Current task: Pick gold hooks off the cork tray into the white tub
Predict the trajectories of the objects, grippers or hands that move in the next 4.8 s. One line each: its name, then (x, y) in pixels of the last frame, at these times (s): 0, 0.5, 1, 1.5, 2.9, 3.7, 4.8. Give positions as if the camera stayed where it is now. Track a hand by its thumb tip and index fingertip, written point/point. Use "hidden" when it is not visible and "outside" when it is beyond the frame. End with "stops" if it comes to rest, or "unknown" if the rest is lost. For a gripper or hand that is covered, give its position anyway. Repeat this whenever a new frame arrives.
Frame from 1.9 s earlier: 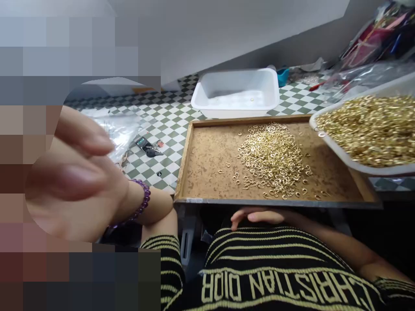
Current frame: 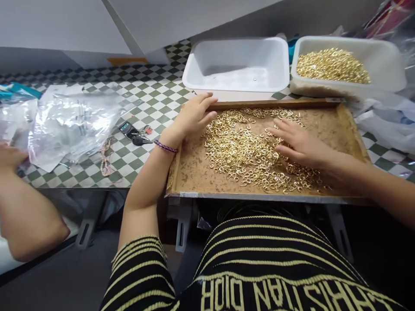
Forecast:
left hand: (219, 115)/(221, 102) (242, 145)/(253, 125) (244, 143)/(251, 128) (245, 91)/(243, 96) (250, 124)/(249, 124) (251, 126)/(259, 121) (251, 125)/(253, 126)
right hand: (273, 151)/(263, 131) (276, 160)/(265, 133) (276, 136)/(267, 137) (288, 91)/(284, 88) (268, 127)/(271, 130) (271, 129)/(260, 124) (271, 120)/(265, 122)

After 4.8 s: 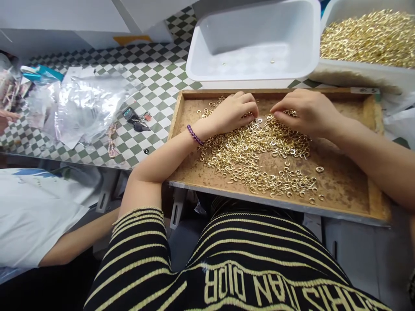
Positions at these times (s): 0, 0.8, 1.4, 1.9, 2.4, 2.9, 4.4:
left hand: (252, 118)/(255, 120) (241, 103)/(256, 70) (254, 106)/(267, 95) (268, 137)/(268, 136) (269, 121)/(268, 122) (260, 102)/(267, 98) (256, 120)/(259, 124)
right hand: (273, 114)/(269, 116) (271, 139)/(266, 140) (280, 136)/(282, 133) (294, 89)/(315, 14) (269, 122)/(264, 112) (352, 61)/(376, 1) (285, 125)/(285, 124)

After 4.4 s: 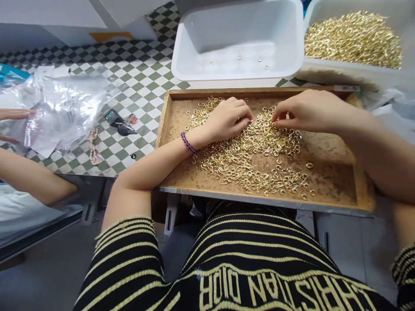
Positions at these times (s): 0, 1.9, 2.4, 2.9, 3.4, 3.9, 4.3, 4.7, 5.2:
left hand: (247, 118)/(250, 122) (247, 120)/(250, 122) (248, 121)/(251, 122) (249, 120)/(251, 122) (238, 95)/(252, 72) (240, 108)/(245, 111) (240, 113)/(244, 117) stops
right hand: (275, 123)/(276, 122) (281, 94)/(281, 80) (266, 130)/(263, 131) (276, 127)/(267, 135) (268, 125)/(269, 129) (269, 129)/(264, 126) (272, 114)/(266, 111) (274, 113)/(263, 99) (278, 142)/(275, 141)

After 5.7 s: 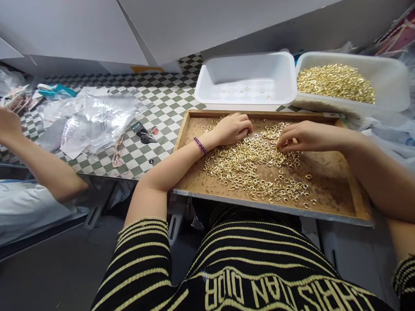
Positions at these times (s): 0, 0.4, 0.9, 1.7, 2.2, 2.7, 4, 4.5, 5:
right hand: (281, 151)/(278, 151) (286, 159)/(287, 160) (281, 120)/(279, 114) (271, 121)/(264, 117) (275, 127)/(273, 126) (285, 121)/(281, 116) (283, 115)/(287, 90) (264, 134)/(259, 131) (279, 121)/(279, 110)

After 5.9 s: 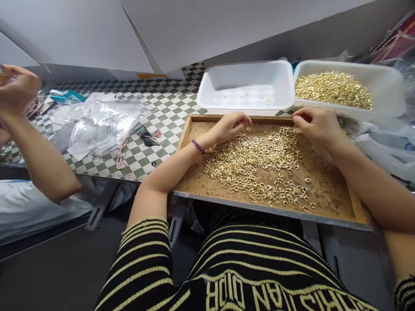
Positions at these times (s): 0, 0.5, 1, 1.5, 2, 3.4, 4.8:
pile of small gold hooks: (253, 164) (253, 164) (271, 152) (271, 156) stops
left hand: (242, 124)/(248, 126) (233, 119)/(236, 122) (205, 91)/(207, 95) (198, 104)/(202, 99) (202, 105)/(207, 101) (208, 108)/(214, 107) (211, 109)/(215, 108)
right hand: (292, 119)/(289, 120) (280, 129)/(275, 129) (257, 171)/(235, 156) (283, 145)/(270, 133) (244, 139)/(246, 141) (263, 124)/(261, 117) unknown

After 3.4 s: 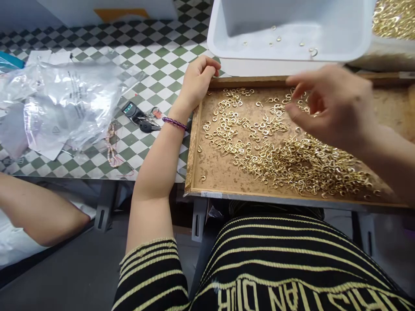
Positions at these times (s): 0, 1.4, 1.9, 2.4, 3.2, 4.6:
left hand: (211, 72)/(220, 69) (215, 73)/(220, 72) (213, 74)/(222, 74) (214, 75)/(223, 74) (213, 76)/(225, 76) (215, 77)/(225, 77)

